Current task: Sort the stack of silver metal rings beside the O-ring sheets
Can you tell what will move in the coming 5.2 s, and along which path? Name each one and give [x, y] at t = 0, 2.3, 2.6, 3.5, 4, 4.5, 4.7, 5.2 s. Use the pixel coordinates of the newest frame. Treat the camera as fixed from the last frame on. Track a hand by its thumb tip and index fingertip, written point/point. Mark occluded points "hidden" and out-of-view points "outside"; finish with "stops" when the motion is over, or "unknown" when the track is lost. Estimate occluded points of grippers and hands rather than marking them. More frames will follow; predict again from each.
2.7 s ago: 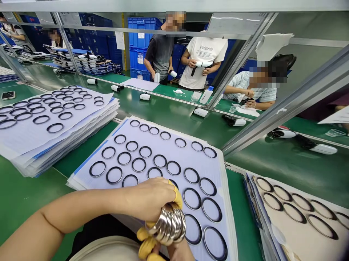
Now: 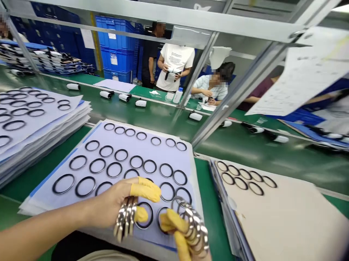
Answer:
stack of silver metal rings: hidden [148, 236] [147, 238] [154, 232] [158, 235] [157, 237] [156, 236] [153, 235]
left hand: [150, 219]/[162, 204] [151, 222]/[154, 229] [150, 225]/[155, 231] [137, 244]/[129, 252] [135, 250]/[140, 260] [147, 223]/[146, 257] [154, 227]/[147, 247] [151, 234]/[147, 244]

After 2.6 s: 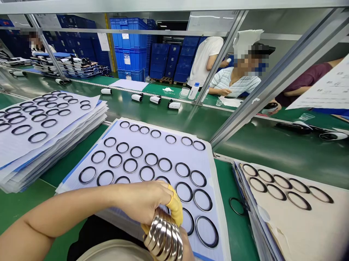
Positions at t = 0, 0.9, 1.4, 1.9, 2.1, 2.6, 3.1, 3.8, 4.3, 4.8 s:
stack of silver metal rings: [165, 236] [172, 232] [176, 235] [176, 236] [174, 236] [171, 234] [170, 230] [164, 236] [169, 236] [173, 240]
left hand: [167, 224]/[174, 230] [157, 240]/[147, 247] [155, 246]/[158, 257] [166, 221]/[164, 255] [173, 227]/[165, 245] [169, 232]/[165, 242] [168, 237]/[157, 236] [160, 224]/[158, 237] [147, 230]/[136, 231] [147, 260]/outside
right hand: [150, 239]/[149, 243] [151, 233]/[151, 207] outside/[158, 198] unknown

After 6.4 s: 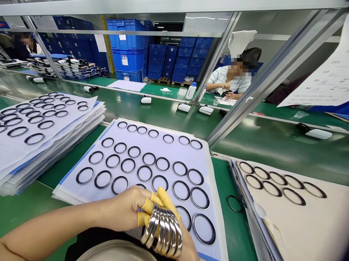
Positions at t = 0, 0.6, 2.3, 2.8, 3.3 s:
stack of silver metal rings: [163, 231] [165, 230] [171, 203] [197, 156] [201, 151]
left hand: [167, 229]/[164, 236] [157, 214]/[164, 230] [158, 197]/[169, 200] unknown
right hand: [148, 207]/[139, 198] [162, 250]/[147, 228] unknown

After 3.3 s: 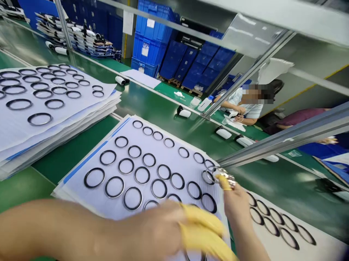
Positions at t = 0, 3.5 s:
right hand: [217, 173]/[216, 174] [196, 167]/[190, 160]

